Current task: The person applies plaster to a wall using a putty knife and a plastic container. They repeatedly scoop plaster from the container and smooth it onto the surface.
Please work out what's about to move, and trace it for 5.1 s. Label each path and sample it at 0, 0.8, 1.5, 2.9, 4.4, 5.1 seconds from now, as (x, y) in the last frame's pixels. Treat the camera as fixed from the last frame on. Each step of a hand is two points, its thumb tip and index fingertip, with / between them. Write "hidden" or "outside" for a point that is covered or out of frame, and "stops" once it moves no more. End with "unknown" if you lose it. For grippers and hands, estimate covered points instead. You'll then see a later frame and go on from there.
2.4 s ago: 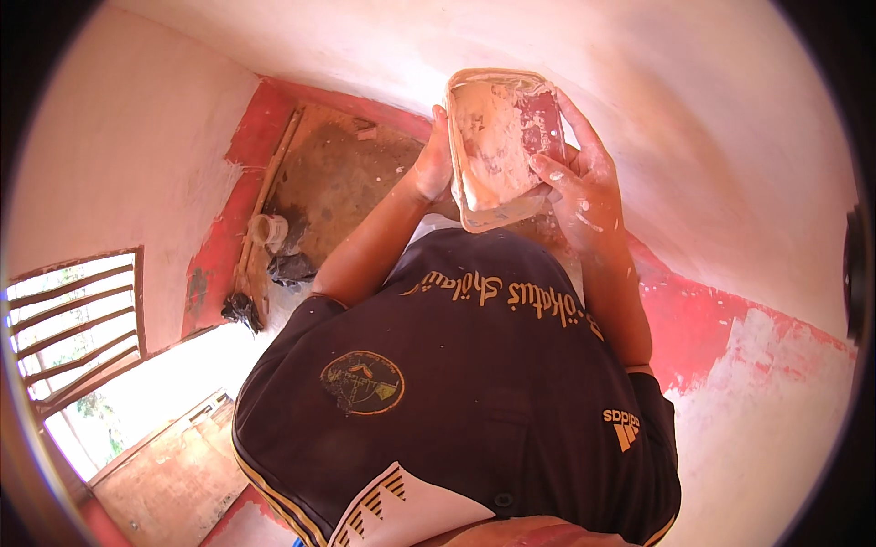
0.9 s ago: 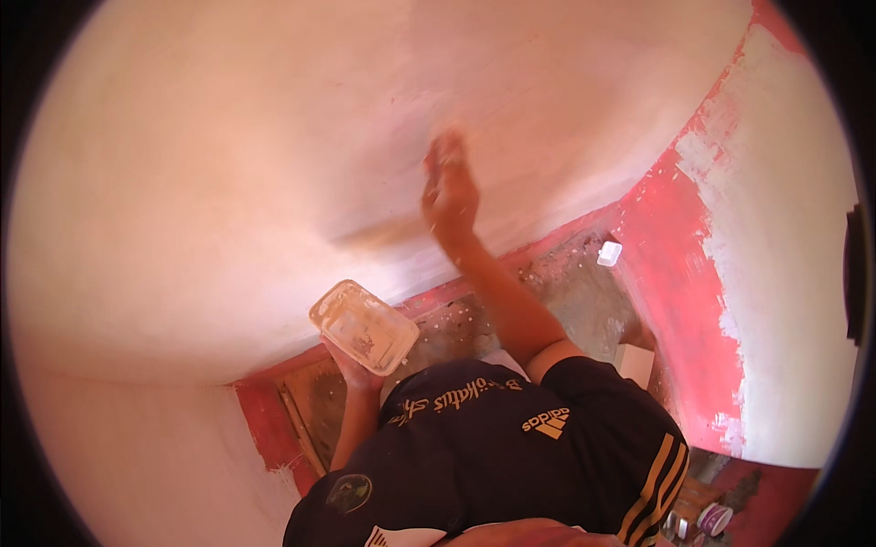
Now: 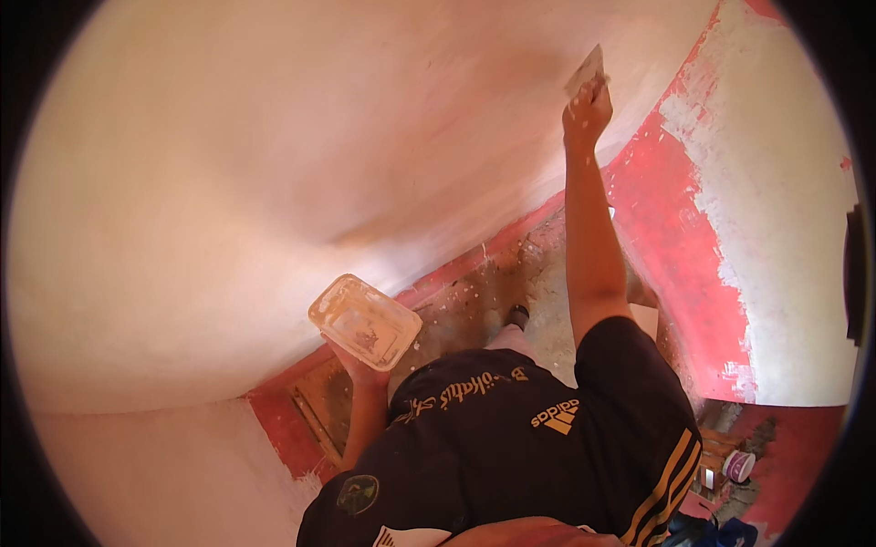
rectangular plastic plaster container: (364, 321) (361, 325) (357, 326) (356, 326) (476, 223) (453, 252)
plaster-smeared red putty knife: (586, 72) (430, 167) (544, 93) (382, 179) (574, 104) (522, 102)
left hand: (325, 329)/(345, 299) (321, 332)/(341, 301) (323, 330)/(343, 304) (324, 332)/(339, 308) (431, 230)/(447, 206) (413, 256)/(431, 235)
right hand: (578, 83)/(566, 91) (447, 179)/(450, 158) (541, 118)/(532, 115) (408, 189)/(391, 171) (548, 122)/(549, 100) (514, 120)/(514, 96)

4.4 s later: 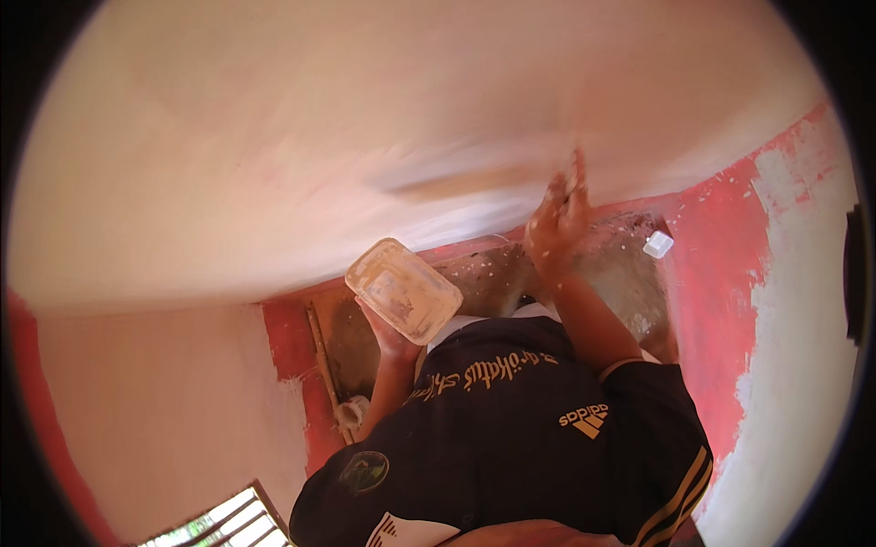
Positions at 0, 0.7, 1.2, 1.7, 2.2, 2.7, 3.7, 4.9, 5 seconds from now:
rectangular plastic plaster container: (404, 290) (392, 297) (335, 310) (325, 315) (326, 311) (322, 317) (330, 315) (370, 292) (364, 291)
plaster-smeared red putty knife: (576, 171) (488, 162) (574, 183) (614, 195) (575, 197) (573, 201) (491, 215) (478, 247) (465, 271)
left hand: (349, 296)/(382, 263) (348, 298)/(379, 273) (302, 307)/(329, 289) (299, 304)/(319, 297) (298, 299)/(323, 292) (297, 303)/(321, 298) (301, 306)/(326, 295) (319, 299)/(353, 263) (312, 300)/(346, 264)
right hand: (527, 190)/(539, 158) (471, 186)/(474, 155) (524, 198)/(544, 174) (550, 216)/(564, 197) (531, 236)/(546, 211) (538, 236)/(548, 212) (474, 254)/(487, 232) (484, 272)/(481, 254) (468, 295)/(461, 278)

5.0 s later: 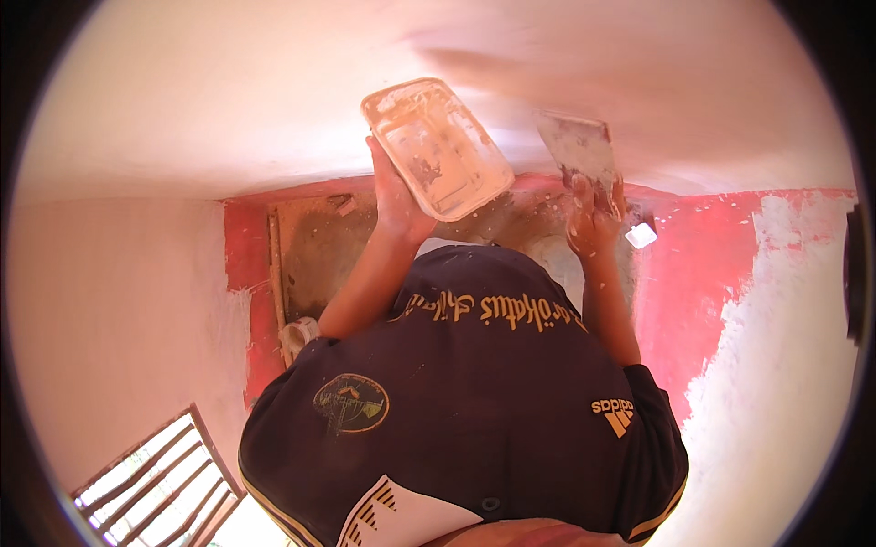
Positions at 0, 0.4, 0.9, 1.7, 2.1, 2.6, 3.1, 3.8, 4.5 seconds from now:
rectangular plastic plaster container: (437, 149) (410, 159) (374, 189) (354, 188) (337, 191) (327, 197) (328, 201) (344, 199) (369, 219)
plaster-smeared red putty knife: (580, 155) (517, 197) (504, 199) (456, 188) (445, 186) (434, 208) (423, 215) (421, 193) (465, 202)
left hand: (367, 141)/(422, 114) (333, 157)/(393, 121) (294, 191)/(362, 147) (286, 193)/(346, 152) (275, 200)/(326, 157) (265, 207)/(319, 165) (267, 211)/(317, 172) (285, 209)/(329, 170) (308, 233)/(348, 188)
right hand: (573, 181)/(574, 161) (514, 218)/(513, 200) (504, 229)/(500, 216) (463, 212)/(453, 199) (448, 210)/(438, 196) (427, 210)/(422, 209) (415, 209)/(411, 201) (435, 204)/(434, 195) (481, 225)/(469, 215)

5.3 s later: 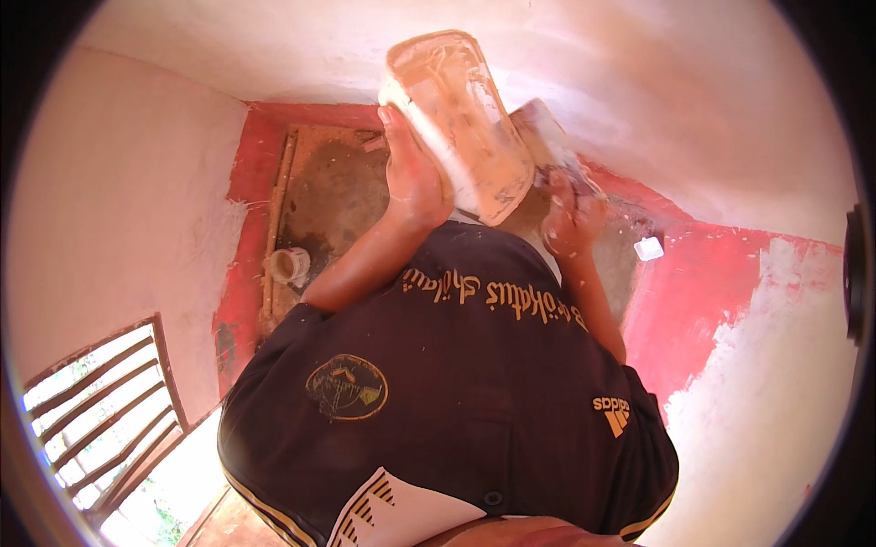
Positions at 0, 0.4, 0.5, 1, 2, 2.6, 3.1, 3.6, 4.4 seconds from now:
rectangular plastic plaster container: (457, 127) (440, 125) (425, 125) (341, 131) (270, 162) (266, 162) (305, 135) (361, 90) (419, 83)
plaster-smeared red putty knife: (553, 148) (534, 146) (542, 144) (442, 134) (361, 166) (367, 160) (413, 132) (484, 104) (530, 101)
left hand: (378, 111)/(432, 86) (360, 114)/(413, 90) (347, 117)/(399, 95) (267, 138)/(320, 102) (220, 178)/(261, 145) (214, 181)/(255, 144) (242, 155)/(286, 119) (292, 106)/(335, 74) (349, 84)/(386, 62)
right hand: (560, 171)/(548, 162) (540, 172)/(532, 161) (541, 172)/(530, 162) (444, 166)/(437, 166) (362, 191)/(359, 187) (370, 186)/(366, 186) (413, 161)/(406, 159) (481, 132)/(472, 130) (528, 126)/(521, 125)

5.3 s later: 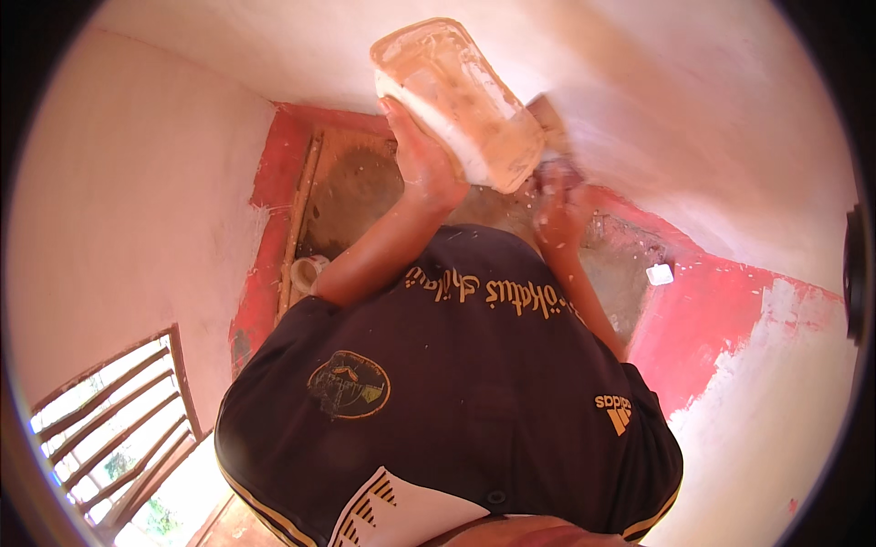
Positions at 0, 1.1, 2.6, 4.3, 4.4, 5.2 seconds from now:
rectangular plastic plaster container: (457, 105) (350, 91) (380, 95) (575, 134) (573, 135) (437, 99)
plaster-smeared red putty knife: (550, 137) (461, 116) (505, 127) (633, 199) (632, 196) (523, 175)
left hand: (378, 102)/(424, 75) (286, 92)/(338, 68) (317, 92)/(373, 71) (517, 112)/(555, 96) (513, 113)/(551, 97) (372, 96)/(420, 73)
right hand: (553, 171)/(545, 173) (456, 144)/(455, 147) (491, 158)/(485, 160) (625, 220)/(615, 222) (625, 220)/(615, 221) (531, 184)/(537, 173)

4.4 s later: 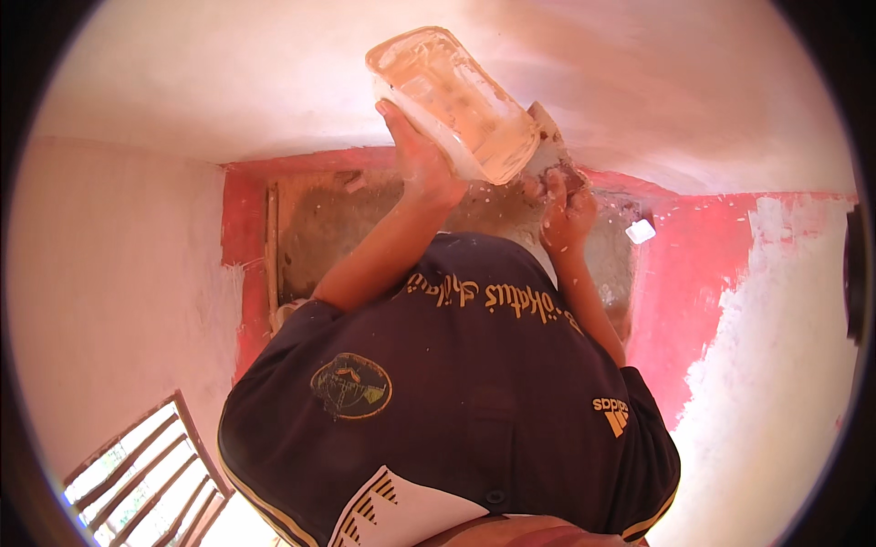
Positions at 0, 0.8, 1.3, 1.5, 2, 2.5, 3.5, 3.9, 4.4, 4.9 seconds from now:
rectangular plastic plaster container: (452, 105) (316, 120) (281, 139) (278, 143) (261, 145) (257, 159) (312, 161) (301, 148) (301, 149) (304, 163)
plaster-smeared red putty knife: (550, 148) (427, 163) (396, 90) (300, 119) (269, 145) (266, 175) (322, 180) (332, 181) (337, 181) (342, 174)
left hand: (374, 107)/(424, 77) (258, 137)/(302, 101) (228, 133)/(281, 98) (230, 133)/(276, 104) (217, 137)/(268, 107) (211, 150)/(264, 116) (284, 136)/(319, 125) (274, 128)/(292, 112) (284, 130)/(293, 109) (290, 144)/(300, 118)
right hand: (550, 175)/(540, 180) (434, 169)/(440, 157) (407, 101)/(438, 65) (313, 109)/(309, 67) (278, 145)/(260, 129) (262, 162)/(253, 146) (309, 162)/(308, 148) (327, 155)/(327, 143) (331, 155)/(333, 144) (336, 145)/(338, 134)

